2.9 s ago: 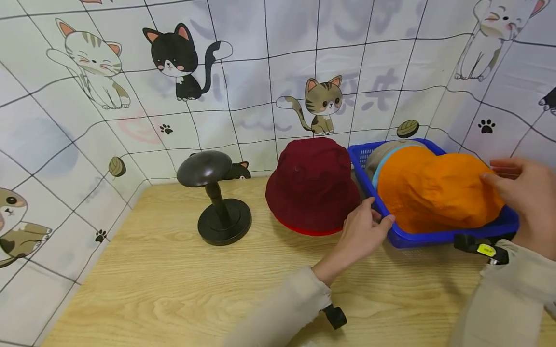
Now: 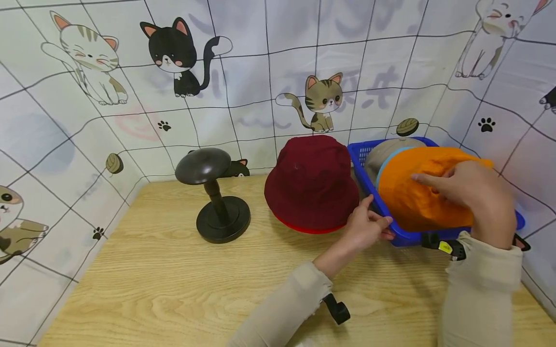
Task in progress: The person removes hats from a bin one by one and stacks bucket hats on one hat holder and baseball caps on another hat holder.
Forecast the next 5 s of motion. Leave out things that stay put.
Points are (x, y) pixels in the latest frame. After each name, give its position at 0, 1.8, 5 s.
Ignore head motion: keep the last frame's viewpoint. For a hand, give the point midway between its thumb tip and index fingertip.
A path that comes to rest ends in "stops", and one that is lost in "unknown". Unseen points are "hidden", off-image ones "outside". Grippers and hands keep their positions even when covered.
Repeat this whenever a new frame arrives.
left hand: (387, 206) (387, 206) (381, 183)

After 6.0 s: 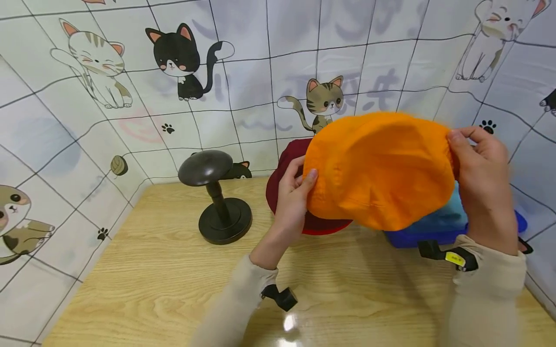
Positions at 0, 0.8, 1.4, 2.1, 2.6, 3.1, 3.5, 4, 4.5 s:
orange bucket hat: (380, 171) (328, 168) (318, 164) (317, 166) (316, 163) (315, 165) (315, 169) (314, 171) (313, 175)
left hand: (321, 163) (281, 161) (277, 161) (273, 159) (274, 157) (276, 161) (277, 164) (278, 166) (277, 169)

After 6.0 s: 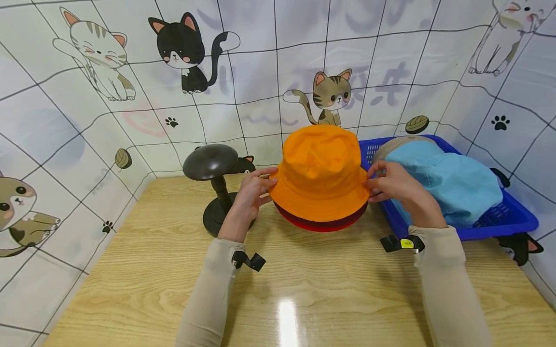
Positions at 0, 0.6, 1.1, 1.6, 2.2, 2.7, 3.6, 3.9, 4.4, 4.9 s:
light blue bucket hat: (448, 184) (448, 184) (448, 184) (448, 184) (448, 184) (448, 184) (448, 184) (448, 184) (435, 192) (436, 192)
left hand: (281, 174) (281, 177) (279, 178) (280, 175) (281, 176) (275, 173) (369, 211) (401, 226) (399, 208) (398, 207)
right hand: (367, 181) (363, 188) (362, 178) (362, 174) (360, 180) (375, 170) (467, 158) (462, 164) (473, 162) (478, 151)

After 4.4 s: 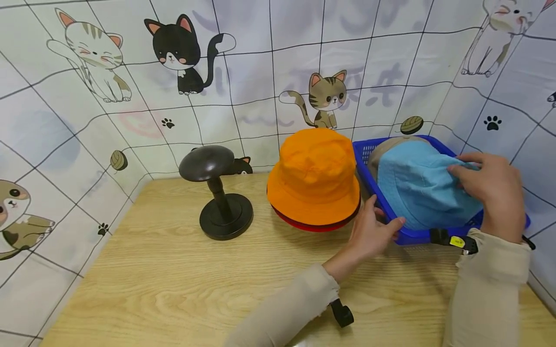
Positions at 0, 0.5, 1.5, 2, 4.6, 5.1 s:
light blue bucket hat: (427, 185) (428, 185) (433, 175) (428, 177) (451, 186) (419, 176)
left hand: (394, 205) (393, 205) (396, 205) (398, 197) (391, 189) (363, 174)
right hand: (465, 160) (470, 149) (495, 135) (491, 130) unknown

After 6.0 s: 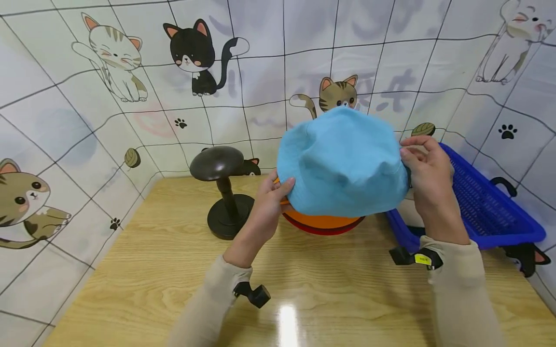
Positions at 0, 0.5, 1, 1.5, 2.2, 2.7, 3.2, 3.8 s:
light blue bucket hat: (343, 163) (334, 161) (332, 158) (330, 158) (329, 162) (329, 164) (329, 166) (328, 169)
left hand: (299, 173) (293, 173) (291, 171) (285, 167) (283, 166) (283, 168) (285, 170) (285, 173)
right hand: (405, 145) (389, 151) (382, 152) (378, 154) (375, 158) (374, 159) (373, 161) (370, 162)

